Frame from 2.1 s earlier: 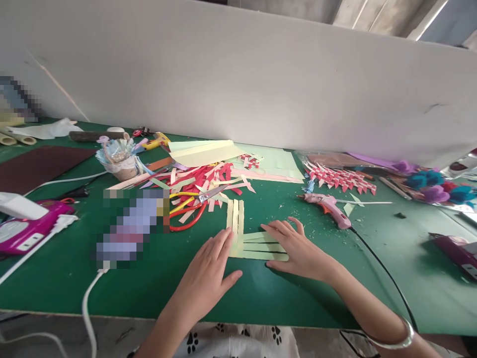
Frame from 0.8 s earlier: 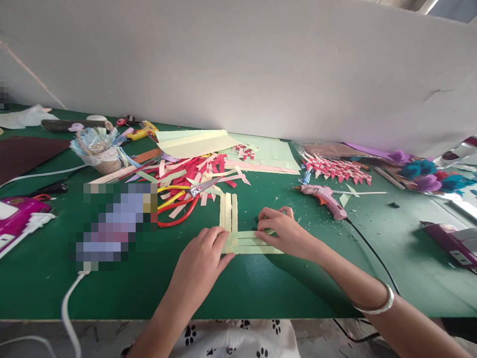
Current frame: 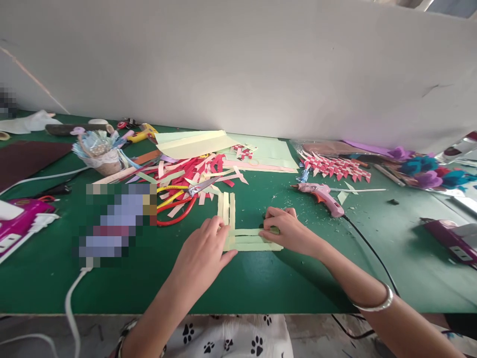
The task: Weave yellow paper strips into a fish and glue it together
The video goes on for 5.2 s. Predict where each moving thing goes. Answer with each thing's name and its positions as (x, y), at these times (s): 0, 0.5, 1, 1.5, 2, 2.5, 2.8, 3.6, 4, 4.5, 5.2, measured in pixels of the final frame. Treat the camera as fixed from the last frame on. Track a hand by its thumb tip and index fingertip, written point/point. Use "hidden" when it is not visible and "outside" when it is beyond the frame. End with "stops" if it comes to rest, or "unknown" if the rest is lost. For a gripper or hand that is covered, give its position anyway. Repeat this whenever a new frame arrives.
pink hot glue gun: (321, 194) (321, 194) (321, 193) (318, 187) (273, 203) (262, 211) (261, 212) (276, 212) (287, 214) (305, 216) (319, 208)
left hand: (231, 248)/(228, 238) (240, 229)/(235, 220) (231, 217)/(223, 239) (214, 218)/(213, 233) (213, 218)/(215, 228) stops
right hand: (261, 231)/(272, 239) (252, 215)/(258, 228) (326, 201)/(331, 201) (330, 200)/(332, 198) (277, 222)/(288, 205) (272, 227)/(277, 214) (273, 228)/(278, 217) (291, 228)/(293, 218) (304, 230)/(304, 220) (319, 235)/(321, 225) (327, 227)/(335, 215)

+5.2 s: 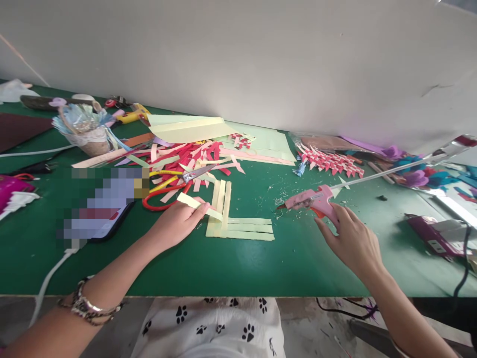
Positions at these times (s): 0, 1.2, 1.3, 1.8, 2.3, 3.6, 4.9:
pink hot glue gun: (313, 200) (278, 182) stops
left hand: (208, 204)/(207, 215) (217, 225)/(213, 211) (216, 229)/(214, 214) (218, 231)/(218, 213) (218, 231)/(218, 213) (221, 231)/(224, 225) (220, 231)/(223, 223)
right hand: (319, 218)/(328, 207) (252, 205)/(252, 209) (257, 208)/(256, 210) (265, 217)/(262, 216) (266, 219)/(261, 221) (264, 221)/(256, 219) (252, 235)/(248, 228)

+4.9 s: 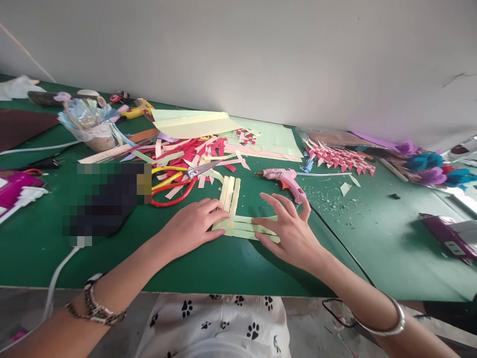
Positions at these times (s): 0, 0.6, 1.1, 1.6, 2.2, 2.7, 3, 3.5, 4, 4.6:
pink hot glue gun: (285, 179) (285, 179) (285, 179) (285, 179) (285, 179) (285, 179) (284, 178) (282, 179) (288, 194) (266, 213)
left hand: (225, 228)/(228, 220) (225, 229)/(229, 215) (222, 220)/(220, 210) (228, 226)/(227, 224) (233, 236)/(231, 230) (245, 235)/(244, 208) (233, 213)/(222, 231) (223, 216)/(220, 231) (215, 212)/(211, 229) (213, 212)/(206, 237)
right hand: (257, 232)/(254, 225) (277, 233)/(274, 229) (285, 234)/(282, 228) (280, 237)/(273, 237) (278, 236)/(278, 244) (265, 218)/(271, 229) (290, 192)/(289, 196) (294, 193)/(293, 194) (291, 221)/(299, 206) (275, 234)/(284, 220)

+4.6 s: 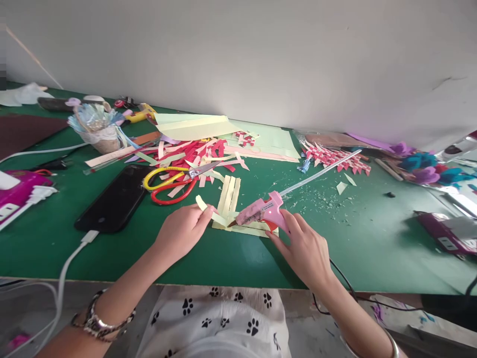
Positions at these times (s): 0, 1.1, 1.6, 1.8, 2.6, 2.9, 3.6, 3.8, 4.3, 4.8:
pink hot glue gun: (265, 211) (282, 216) (298, 221) (302, 221) (319, 224) (300, 221) (317, 225) (320, 226) (300, 205) (288, 215)
right hand: (272, 229)/(281, 216) (298, 236)/(299, 225) (316, 242)/(316, 230) (320, 244)/(321, 232) (325, 250)/(339, 234) (307, 245)/(317, 229) (331, 250)/(336, 237) (335, 252)/(339, 239) (305, 228)/(314, 215) (302, 235)/(304, 220)

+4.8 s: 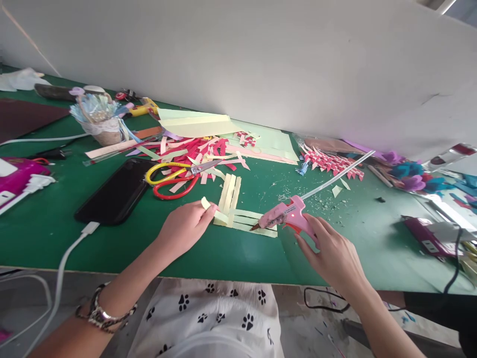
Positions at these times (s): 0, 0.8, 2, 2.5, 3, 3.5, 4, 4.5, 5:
pink hot glue gun: (286, 214) (299, 181) (289, 186) stops
left hand: (214, 207)/(211, 225) (214, 206)/(210, 225) (224, 232)/(229, 224) (222, 233)/(227, 226) stops
right hand: (299, 233)/(302, 220) (300, 197)/(309, 201) (268, 222)/(264, 222) (275, 229)/(270, 226) (273, 228)/(268, 228) (264, 239)/(266, 228) (257, 244)/(262, 235) (228, 255)/(237, 228) (263, 246)/(267, 234)

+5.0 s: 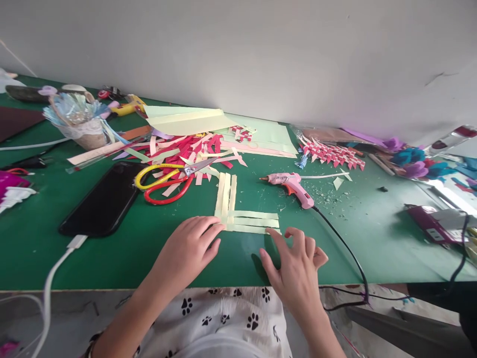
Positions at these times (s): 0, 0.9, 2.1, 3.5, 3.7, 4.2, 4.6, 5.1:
woven yellow paper strips: (236, 212) (235, 213) (236, 214) (246, 85) (224, 96) (218, 120) stops
left hand: (216, 237)/(226, 230) (215, 237)/(225, 231) (224, 226)/(212, 215) (221, 54)/(228, 4) (215, 65)/(224, 29) (229, 92)/(219, 114) (235, 98)/(228, 114) (229, 97)/(226, 102)

